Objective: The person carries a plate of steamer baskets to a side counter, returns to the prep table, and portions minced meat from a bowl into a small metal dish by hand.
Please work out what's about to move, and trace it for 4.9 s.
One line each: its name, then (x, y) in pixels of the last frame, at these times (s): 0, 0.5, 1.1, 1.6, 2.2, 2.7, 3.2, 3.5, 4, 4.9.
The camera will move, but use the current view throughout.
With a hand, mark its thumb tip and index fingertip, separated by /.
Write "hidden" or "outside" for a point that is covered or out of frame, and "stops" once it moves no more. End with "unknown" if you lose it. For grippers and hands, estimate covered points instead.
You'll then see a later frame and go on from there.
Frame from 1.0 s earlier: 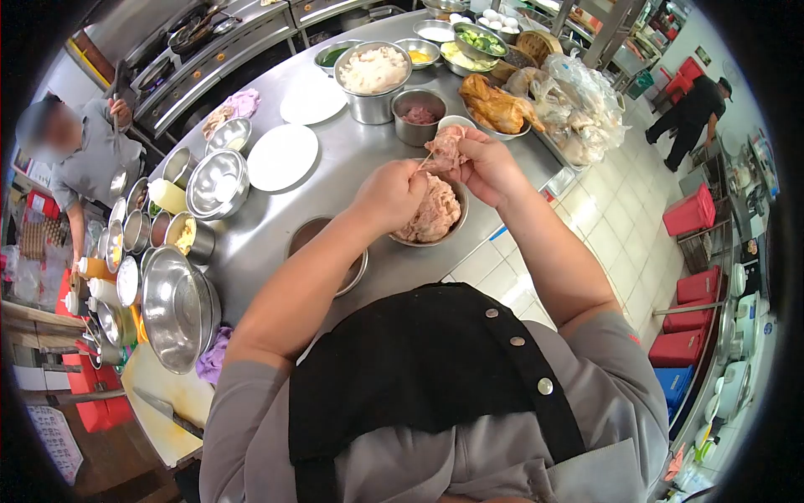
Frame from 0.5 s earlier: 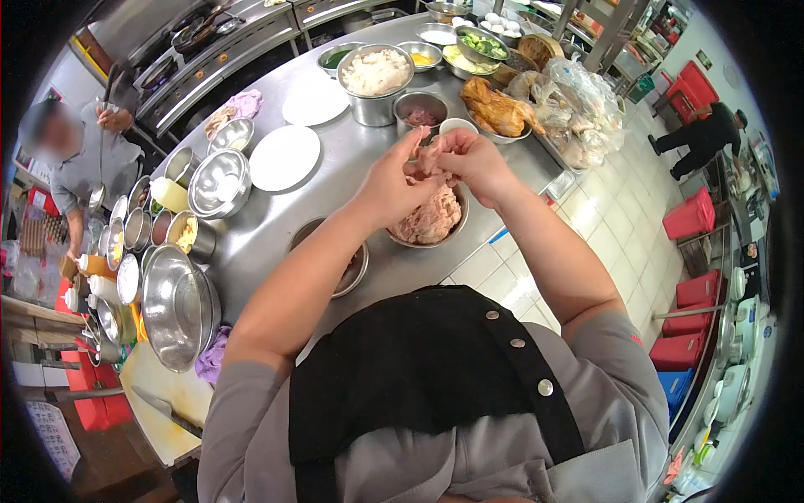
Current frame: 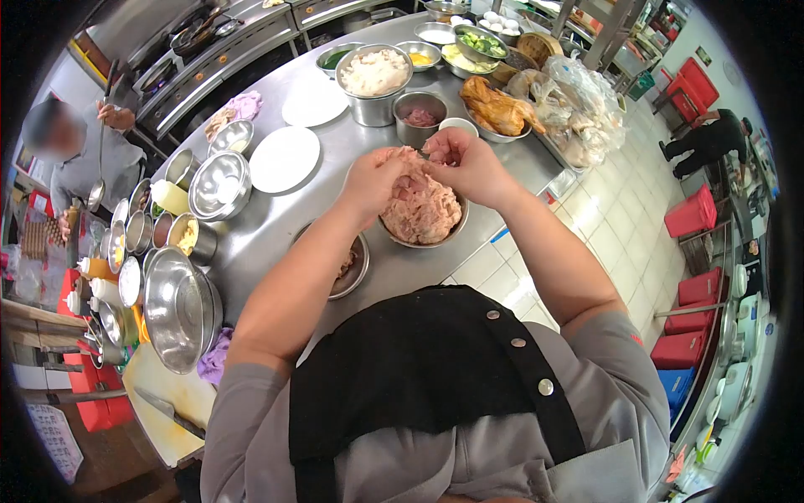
handful of pink minced meat: (438, 147) (435, 158) (418, 176) (426, 172) (443, 171) (445, 177) (442, 175) (415, 182) (401, 188) (422, 179)
small lump of minced meat: (404, 157) (395, 163) (390, 154) (387, 177) (287, 226) (293, 232) (299, 254) hidden hidden hidden
left hand: (406, 157)/(418, 163) (406, 172)/(411, 168) (396, 165)/(404, 152) (402, 176)/(407, 181) (303, 220)/(303, 225) (306, 233)/(310, 235) (290, 222)/(297, 219) (310, 209)/(318, 207) (333, 218)/(335, 212) (339, 221)/(341, 216)
right hand: (430, 167)/(430, 152) (430, 170)/(429, 164) (420, 190)/(420, 179) (432, 162)/(437, 157) (449, 158)/(452, 157) (450, 162)/(452, 160) (442, 166)/(446, 160) (422, 189)/(414, 178) (413, 203)/(405, 191) (427, 190)/(417, 178)

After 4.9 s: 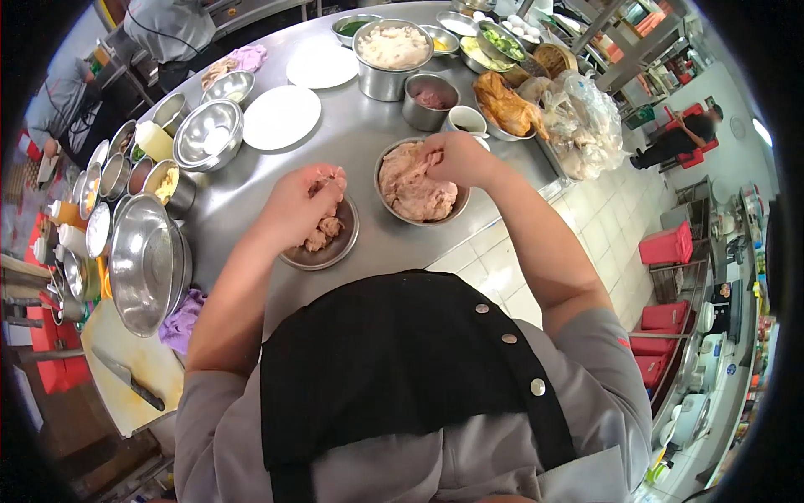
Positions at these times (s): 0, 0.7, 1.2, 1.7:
handful of pink minced meat: (428, 158) (415, 150) (406, 152) (399, 159)
left hand: (341, 185)/(342, 181) (420, 143)/(421, 146) (400, 145)/(409, 145) (399, 148)/(399, 158)
right hand: (431, 171)/(423, 157) (422, 159)/(409, 141) (422, 160)/(411, 131) (423, 150)/(425, 144)

